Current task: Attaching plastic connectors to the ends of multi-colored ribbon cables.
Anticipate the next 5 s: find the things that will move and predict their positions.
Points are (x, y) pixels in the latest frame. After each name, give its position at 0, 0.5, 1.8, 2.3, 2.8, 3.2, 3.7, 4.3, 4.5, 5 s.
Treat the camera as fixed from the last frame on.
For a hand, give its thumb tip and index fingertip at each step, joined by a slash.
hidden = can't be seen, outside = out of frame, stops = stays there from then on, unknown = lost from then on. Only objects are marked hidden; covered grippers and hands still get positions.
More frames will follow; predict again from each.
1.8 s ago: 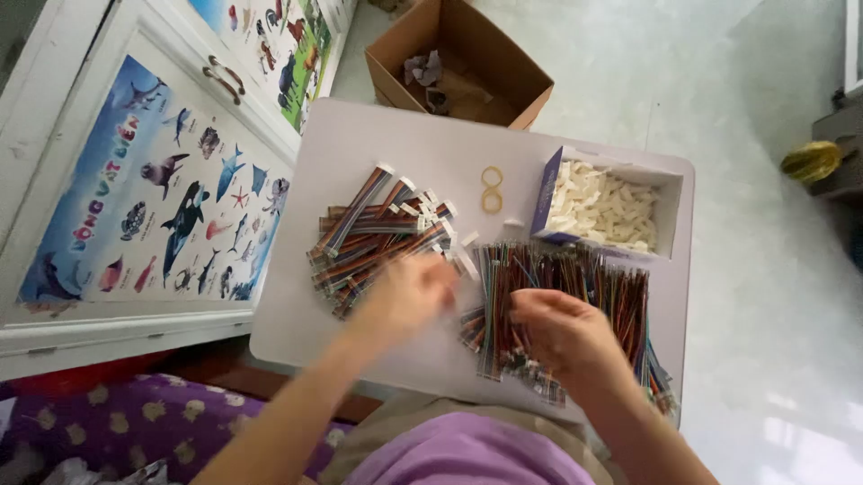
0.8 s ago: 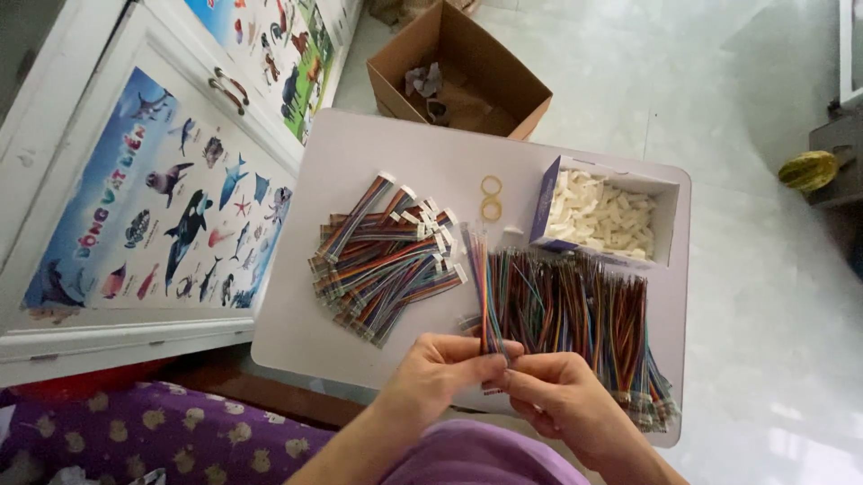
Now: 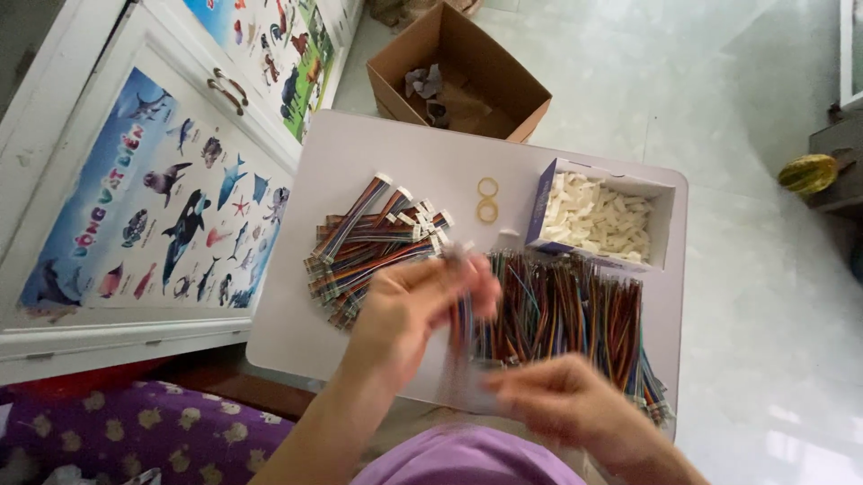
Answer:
multi-colored ribbon cable: (461, 331) (469, 391) (441, 403) (435, 400) (439, 403) (436, 397) (429, 409) (420, 396) stops
white plastic connector: hidden hidden (499, 351) (497, 350) (513, 358) (505, 351) (504, 358) stops
handful of white plastic connectors: hidden hidden (541, 375) (542, 389) (548, 387) (543, 387) (542, 392) (551, 392) stops
left hand: (465, 272)/(481, 273) (517, 340)/(527, 354) (490, 366)/(500, 382) (482, 363)/(490, 376) (489, 369)/(499, 377) (488, 362)/(497, 373) (489, 390)/(492, 402) (481, 378)/(481, 395) stops
right hand: (507, 397)/(487, 396) (536, 303)/(504, 328) (515, 330)/(502, 323) (512, 360)/(498, 347) (515, 360)/(496, 335) (512, 359)/(498, 345) (512, 362)/(495, 363) (523, 363)/(503, 358) (523, 362)/(504, 357) (514, 362)/(497, 357)

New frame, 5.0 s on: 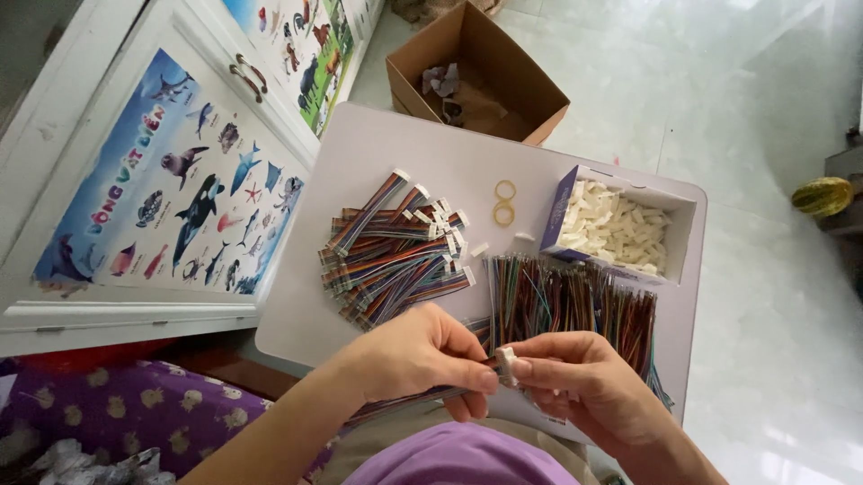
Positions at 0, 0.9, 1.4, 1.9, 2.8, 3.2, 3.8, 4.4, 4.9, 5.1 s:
multi-colored ribbon cable: (429, 395) (428, 377) (431, 367) (435, 368) (446, 354) (447, 356) (408, 290) hidden hidden hidden
multi-colored ribbon cable: hidden hidden hidden hidden hidden hidden hidden (511, 309) (491, 323) (507, 310)
white plastic connector: (507, 365) (503, 355) (499, 349) (499, 345) (503, 338) (500, 340) hidden hidden hidden hidden
handful of white plastic connectors: (556, 392) (549, 361) (540, 354) (541, 350) (542, 349) (541, 350) (599, 346) hidden hidden hidden
left hand: (493, 378)/(488, 390) (489, 373)/(491, 384) (490, 366)/(481, 385) (490, 355)/(476, 368) (492, 360)/(481, 378) (491, 357)/(482, 370) (466, 298)/(463, 264) (516, 360)/(515, 344) (499, 334)/(516, 342) (483, 307)/(522, 336)
right hand: (522, 364)/(504, 358) (511, 363)/(502, 357) (505, 354)/(495, 351) (509, 349)/(497, 343) (515, 343)/(503, 335) (511, 346)/(500, 338) (597, 297)/(567, 312) (531, 350)/(524, 366) (519, 367)/(518, 387) (537, 372)/(526, 381)

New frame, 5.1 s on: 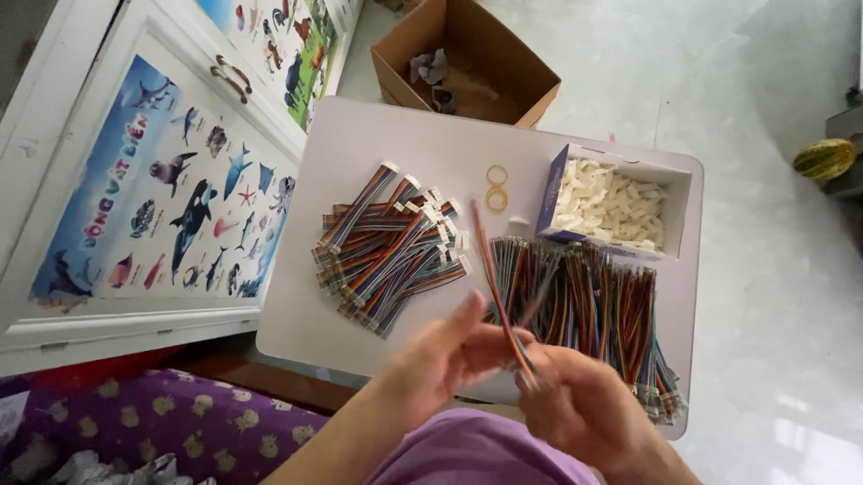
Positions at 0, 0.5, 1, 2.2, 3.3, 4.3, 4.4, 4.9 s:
multi-colored ribbon cable: (499, 304) (464, 315) (472, 309) (482, 385) (471, 390) (445, 407) (443, 403) (428, 395)
left hand: (473, 303)/(514, 329) (473, 316)/(491, 325) (489, 330)/(504, 335) (523, 338)/(529, 350) (507, 331)/(524, 350) (501, 374)/(510, 380) (495, 374)/(502, 381) (493, 373)/(492, 384)
right hand: (533, 364)/(522, 374) (498, 374)/(497, 396) (508, 370)/(502, 385) (540, 294)/(506, 321) (525, 301)/(497, 320) (513, 352)/(490, 354) (520, 362)/(500, 353) (531, 355)/(510, 348)

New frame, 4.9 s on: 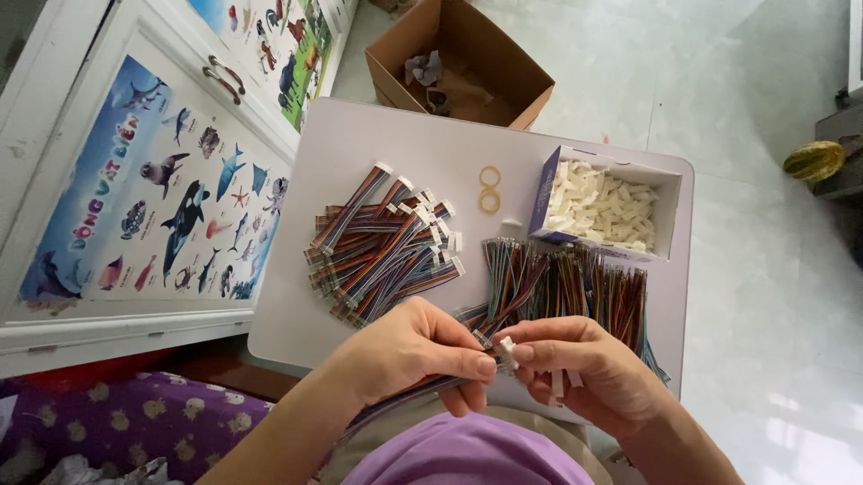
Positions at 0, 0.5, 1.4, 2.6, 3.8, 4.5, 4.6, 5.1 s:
multi-colored ribbon cable: (423, 388) (421, 386) (415, 379) (426, 367) (423, 355) (418, 360) (412, 365) (405, 346)
white plastic connector: (507, 353) (501, 351) (488, 348) (498, 347) (483, 335) (481, 336) (483, 344) (495, 333)
handful of white plastic connectors: (564, 381) (555, 372) (541, 358) (541, 345) (526, 343) (529, 360) (529, 363) (531, 376)
left hand: (488, 365)/(487, 377) (485, 362)/(484, 374) (479, 362)/(478, 370) (474, 347)/(463, 357) (475, 351)/(466, 365) (472, 345)/(460, 358) (472, 350)/(459, 358) (471, 358)/(467, 342)
right hand: (526, 348)/(506, 341) (513, 349)/(497, 343) (496, 350)/(489, 345) (508, 343)/(497, 337) (491, 337)/(481, 332) (490, 338)/(480, 333) (495, 339)/(484, 337) (503, 333)/(491, 332)

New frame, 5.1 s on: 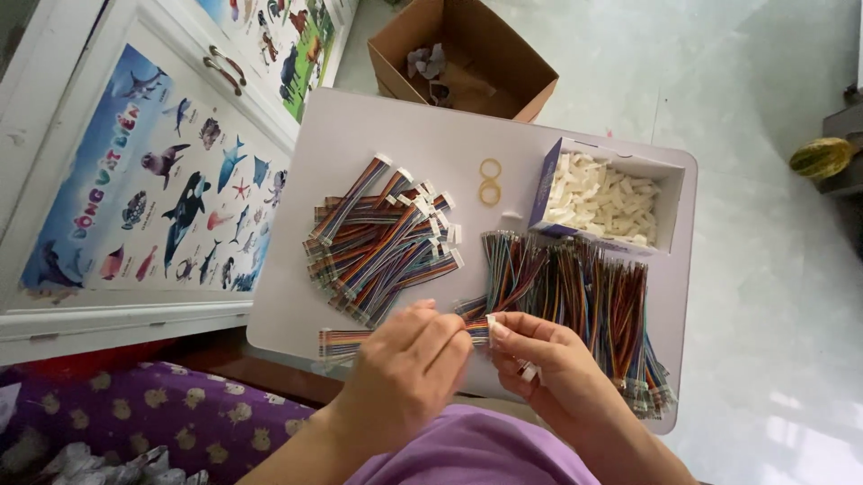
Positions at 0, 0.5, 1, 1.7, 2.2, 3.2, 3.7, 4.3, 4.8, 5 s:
multi-colored ribbon cable: (402, 341) (402, 354) (397, 275) hidden hidden hidden hidden hidden hidden hidden
multi-colored ribbon cable: hidden hidden hidden (527, 264) (487, 269) (454, 287) (461, 349) (474, 372) (475, 380) (470, 382)
handful of white plastic connectors: (529, 370) (525, 341) (591, 325) hidden hidden hidden hidden hidden hidden hidden
left hand: (468, 353)/(464, 337) (474, 355)/(468, 345) (466, 288)/(457, 285) (499, 328)/(509, 324) (501, 323)/(521, 331) (450, 266)/(469, 279) (474, 286)/(491, 287) (502, 328)/(517, 336) (499, 335)/(515, 340) (497, 334)/(509, 343)
right hand: (500, 328)/(488, 326) (491, 331)/(481, 330) (581, 282)/(559, 291) (515, 341)/(515, 369) (500, 352)/(507, 389) (489, 366)/(466, 373) (530, 322)/(506, 346) (529, 293)/(484, 300) (504, 299)/(477, 311) (494, 305)/(474, 302)

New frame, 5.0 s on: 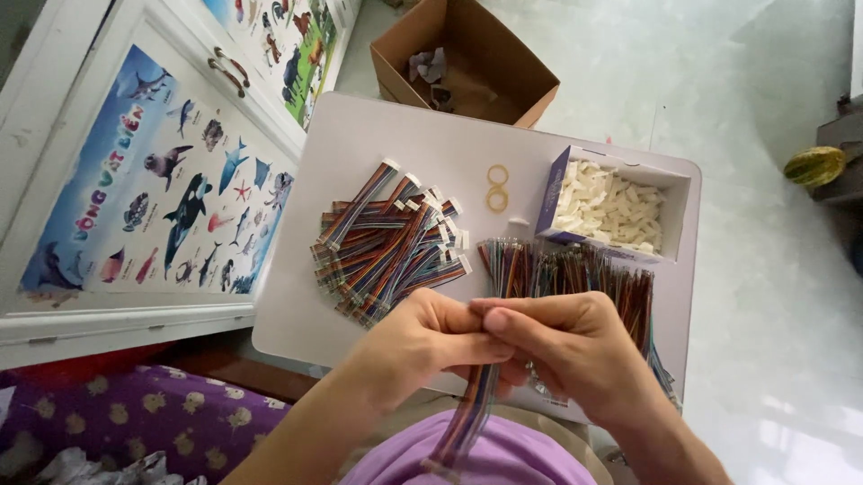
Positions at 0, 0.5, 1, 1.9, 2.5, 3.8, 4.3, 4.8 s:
multi-colored ribbon cable: (476, 391) (452, 375) (449, 367) (441, 390) (439, 390) (425, 376) (431, 357) (434, 343)
white plastic connector: hidden hidden hidden (503, 344) (497, 338) (499, 337) (505, 328) (500, 324)
left hand: (505, 344)/(516, 352) (499, 319)/(514, 335) (494, 314)/(511, 332) (485, 354)/(498, 364) (491, 356)/(502, 364) (487, 351)/(487, 362) (489, 344)/(496, 361) (489, 340)/(484, 357)
right hand: (500, 313)/(480, 310) (529, 293)/(485, 293) (514, 296)/(478, 299) (519, 341)/(496, 322) (514, 350)/(493, 342) (513, 338)/(496, 331) (514, 334)/(505, 327) (511, 326)/(498, 318)

